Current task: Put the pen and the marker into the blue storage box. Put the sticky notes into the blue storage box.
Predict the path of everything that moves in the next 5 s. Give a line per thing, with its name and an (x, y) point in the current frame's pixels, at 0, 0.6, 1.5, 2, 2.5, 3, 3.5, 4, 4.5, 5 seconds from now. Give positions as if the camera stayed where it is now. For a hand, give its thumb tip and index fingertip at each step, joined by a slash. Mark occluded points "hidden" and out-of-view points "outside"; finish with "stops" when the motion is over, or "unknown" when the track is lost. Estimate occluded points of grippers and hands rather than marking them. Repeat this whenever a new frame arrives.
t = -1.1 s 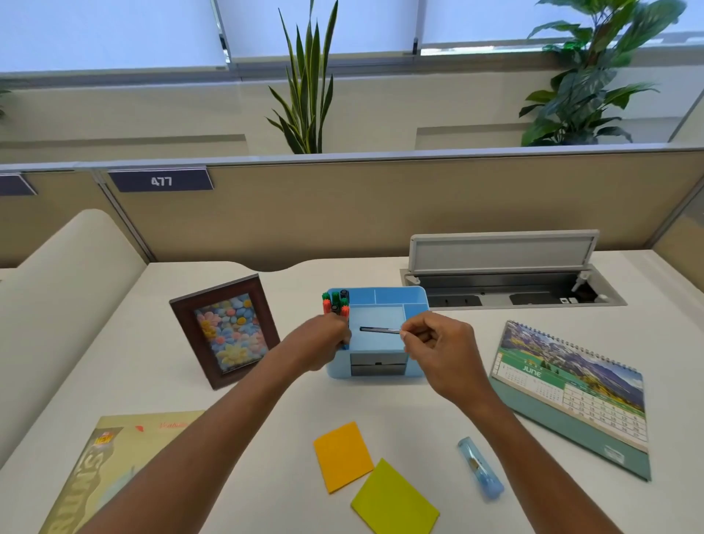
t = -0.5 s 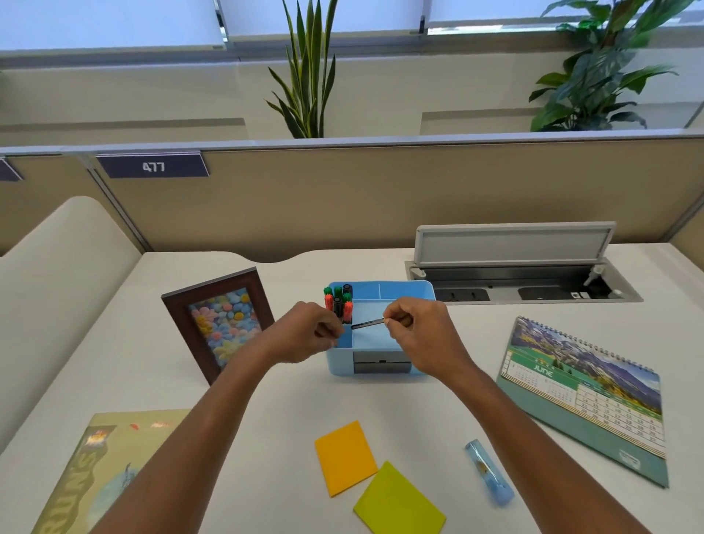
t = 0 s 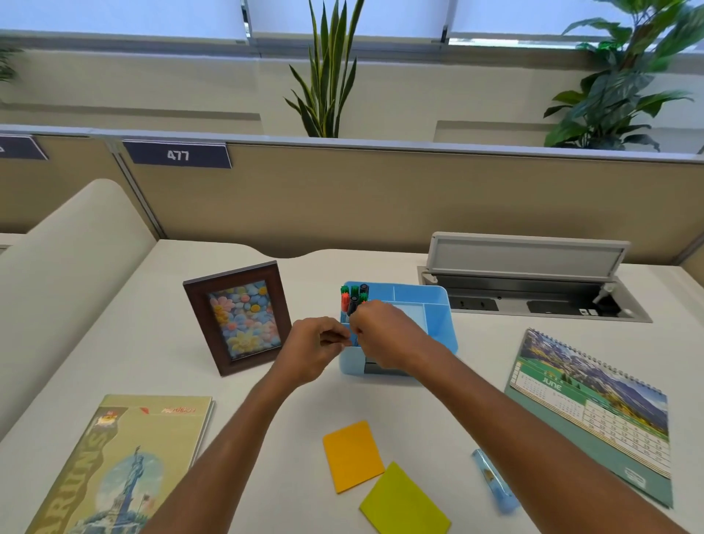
thin dark pen: (366, 330) (344, 335) stops
light blue translucent marker: (495, 480) (495, 480) (454, 339) (393, 310) (399, 307) stops
orange sticky note pad: (353, 456) (353, 456) (353, 456) (353, 456) (353, 456) (353, 456) (353, 455) (353, 455) (409, 461) (407, 434)
yellow-green sticky note pad: (404, 505) (404, 505) (404, 505) (404, 505) (404, 505) (406, 518) (416, 532) (431, 526) (432, 514) (502, 399)
left hand: (341, 345)/(348, 333) (331, 343)/(339, 334) outside/(420, 523) outside/(417, 517) outside/(402, 505) outside (355, 470)/(329, 439) (355, 460)/(345, 434) (418, 459)/(407, 450) (393, 418)/(397, 422)
right hand: (356, 336)/(354, 326) (448, 340)/(438, 337) (450, 353)/(458, 337) (394, 311)/(392, 296) (409, 299)/(420, 285) outside/(417, 492) outside/(434, 479) (444, 528)/(445, 529) (440, 491)/(433, 469) (501, 375)/(500, 368)

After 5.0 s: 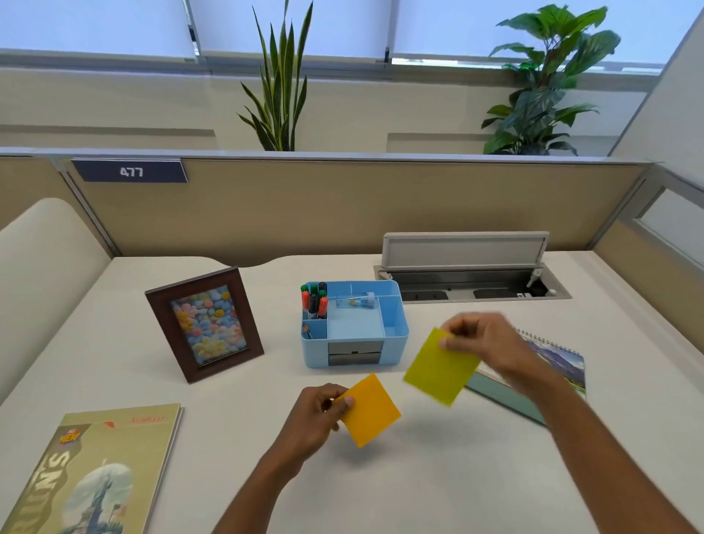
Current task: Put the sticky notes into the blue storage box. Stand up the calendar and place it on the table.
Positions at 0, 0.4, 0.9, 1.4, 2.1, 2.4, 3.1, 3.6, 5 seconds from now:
orange sticky note pad: (367, 410) (365, 384) (360, 357) (367, 324) (377, 270) (369, 288) stops
yellow-green sticky note pad: (442, 366) (393, 257) (370, 284) stops
spiral-bound desk calendar: (529, 380) (529, 380) (529, 380) (529, 380) (529, 380) (529, 380) (529, 380) (525, 372) (532, 345)
left hand: (353, 396)/(358, 400) (348, 371)/(351, 364) (344, 346)/(343, 337) (346, 318)/(346, 311) (367, 334)/(362, 321) (361, 352)/(358, 344) (385, 359)/(387, 339) (467, 345)/(453, 347) (470, 300)/(473, 319)
right hand: (441, 346)/(439, 340) (383, 237)/(383, 239) (360, 270)/(361, 269) (367, 254)/(369, 254) (383, 251)/(378, 251) (367, 274)/(363, 274) (427, 259)/(432, 264) (581, 379)/(604, 386) (588, 364)/(601, 366)

